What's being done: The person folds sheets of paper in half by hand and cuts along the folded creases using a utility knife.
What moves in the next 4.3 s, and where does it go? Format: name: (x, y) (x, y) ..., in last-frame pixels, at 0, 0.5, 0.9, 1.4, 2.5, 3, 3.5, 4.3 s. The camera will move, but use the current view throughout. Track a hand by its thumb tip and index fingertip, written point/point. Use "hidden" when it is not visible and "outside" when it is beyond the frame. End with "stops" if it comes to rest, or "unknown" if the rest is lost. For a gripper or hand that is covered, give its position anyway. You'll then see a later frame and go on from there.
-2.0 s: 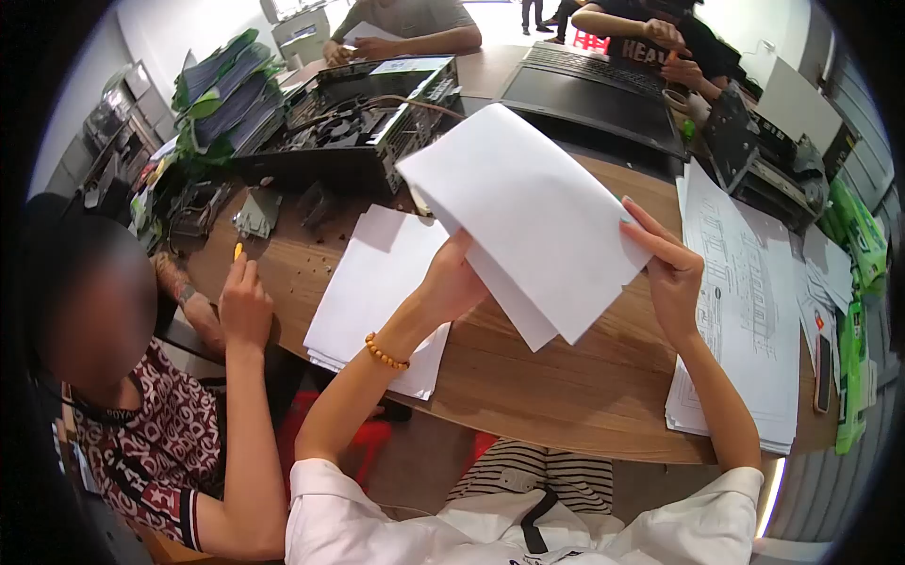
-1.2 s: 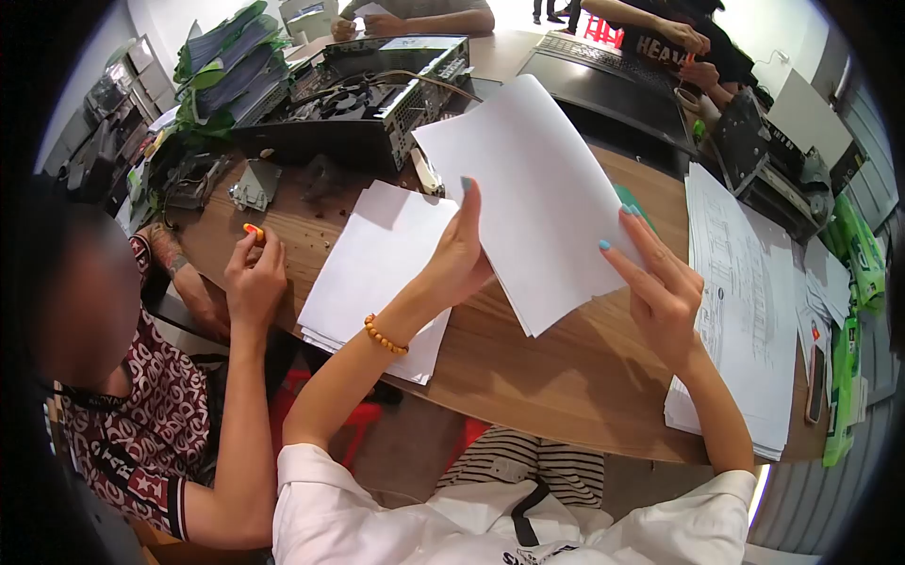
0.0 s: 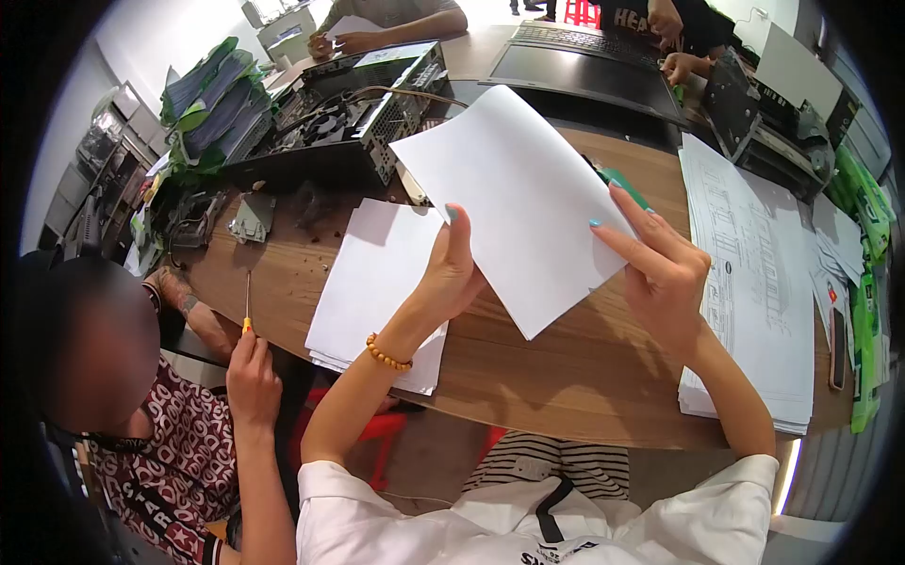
folded white paper sheet: (516, 206) (525, 201) (571, 237) (569, 251) (571, 279) (556, 230) (550, 217) (525, 185)
left hand: (454, 198)/(494, 188) (476, 198)/(491, 195) (516, 238)/(532, 231) (519, 237)/(537, 248) (515, 261)/(524, 262) (502, 229)/(513, 229) (495, 218)/(502, 216) (484, 213)/(495, 205)
right hand: (626, 252)/(601, 229) (626, 262)/(639, 156) (623, 222)/(610, 214) (644, 198)/(621, 202) (666, 177)/(639, 181) (623, 230)/(613, 240) (622, 239)/(613, 250) (629, 233)/(625, 251)

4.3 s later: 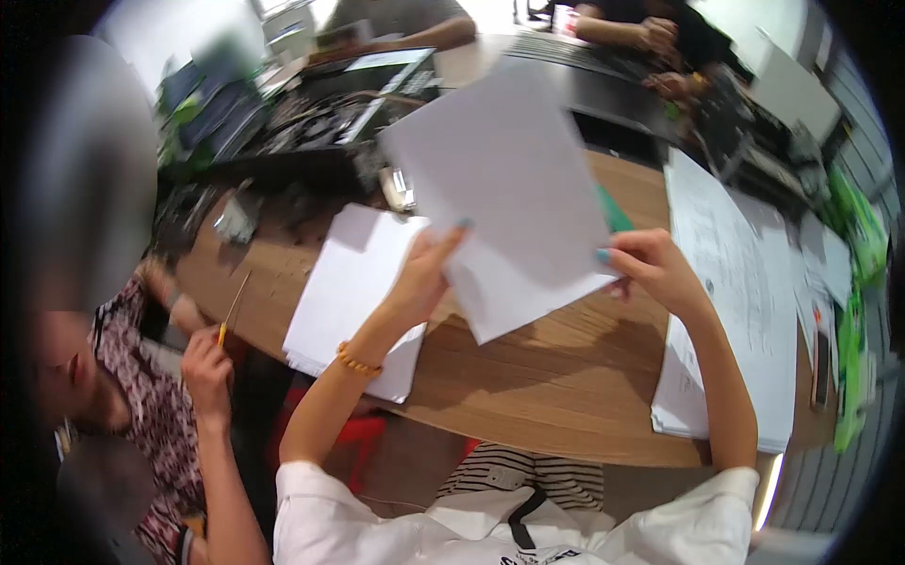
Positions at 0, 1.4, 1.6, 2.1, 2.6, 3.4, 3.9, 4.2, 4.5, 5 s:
folded white paper sheet: (502, 198) (508, 248) stops
green utility knife: (612, 212) (599, 194) (638, 204) (646, 356) (632, 348) (636, 341) (639, 327) (632, 319) (637, 315) (624, 289)
left hand: (459, 224)/(472, 217) (548, 245)/(542, 214) (542, 239)/(534, 196) (561, 270)/(534, 208) (566, 292)/(536, 214) unknown
right hand: (604, 249)/(601, 267) (599, 208)/(620, 195) (642, 218)/(651, 197) (655, 376)/(660, 341) (643, 371)/(650, 333) (644, 367)/(657, 328) (651, 350)/(659, 312) (645, 342)/(651, 306) (648, 336)/(651, 299) (638, 313)/(634, 274)

